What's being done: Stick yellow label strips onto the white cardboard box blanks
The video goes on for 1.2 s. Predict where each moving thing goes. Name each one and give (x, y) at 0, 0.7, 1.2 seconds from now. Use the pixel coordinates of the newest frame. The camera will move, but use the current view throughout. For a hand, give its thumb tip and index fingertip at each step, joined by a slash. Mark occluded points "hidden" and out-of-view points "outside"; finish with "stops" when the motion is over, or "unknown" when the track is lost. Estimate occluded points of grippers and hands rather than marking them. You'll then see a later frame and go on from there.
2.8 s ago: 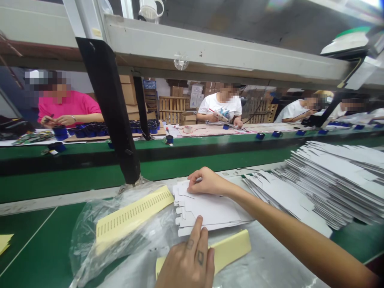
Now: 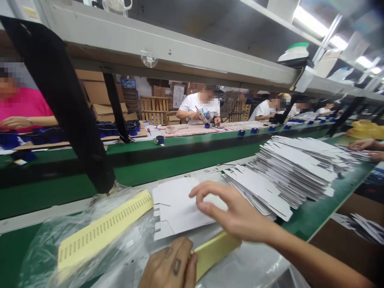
yellow label sheet: (207, 254) (198, 246) (198, 244)
left hand: (187, 256)/(193, 242) (181, 250)/(182, 230) (182, 250)/(182, 230)
right hand: (197, 204)/(197, 211) (168, 192)/(169, 195) (163, 199)/(167, 197)

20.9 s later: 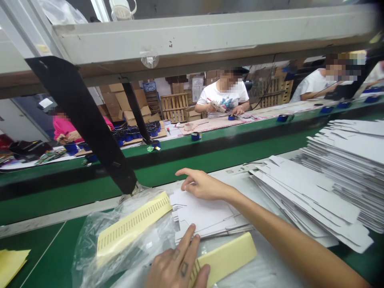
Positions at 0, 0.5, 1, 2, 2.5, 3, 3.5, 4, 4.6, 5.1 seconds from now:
yellow label sheet: (218, 262) (223, 268) (224, 268) hidden hidden (187, 244) (182, 253) (208, 245) (217, 247) (217, 247)
white cardboard box blank: (207, 212) (207, 212) (209, 213) (261, 172) (307, 191) stops
right hand: (187, 188)/(176, 176) (186, 192)/(185, 197) (188, 192)/(184, 197) (244, 148)/(241, 147) (228, 167)/(223, 154) (199, 228)/(199, 236) (182, 236)/(191, 249) (181, 187)/(181, 195) (187, 196)/(183, 201) (189, 196)/(184, 201)

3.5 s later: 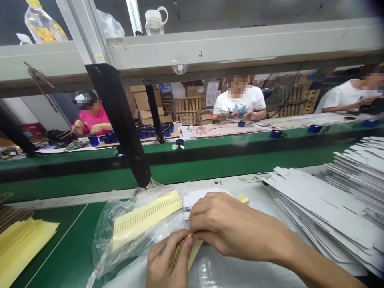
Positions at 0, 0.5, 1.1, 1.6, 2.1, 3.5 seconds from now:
yellow label sheet: (195, 246) (220, 244) (228, 248) (228, 248) (228, 249) (200, 235)
white cardboard box blank: (195, 200) (195, 200) (195, 200) (195, 200) (220, 216) (346, 211)
left hand: (188, 238)/(191, 237) (198, 247)/(199, 229) (212, 255)/(207, 233) (211, 254)/(206, 232) (210, 254)/(207, 235) (189, 237)/(185, 229)
right hand: (197, 230)/(204, 244) (199, 185)/(198, 192) (199, 196)/(194, 200) (201, 196)/(196, 200) (198, 191)/(188, 183) (201, 226)/(207, 227)

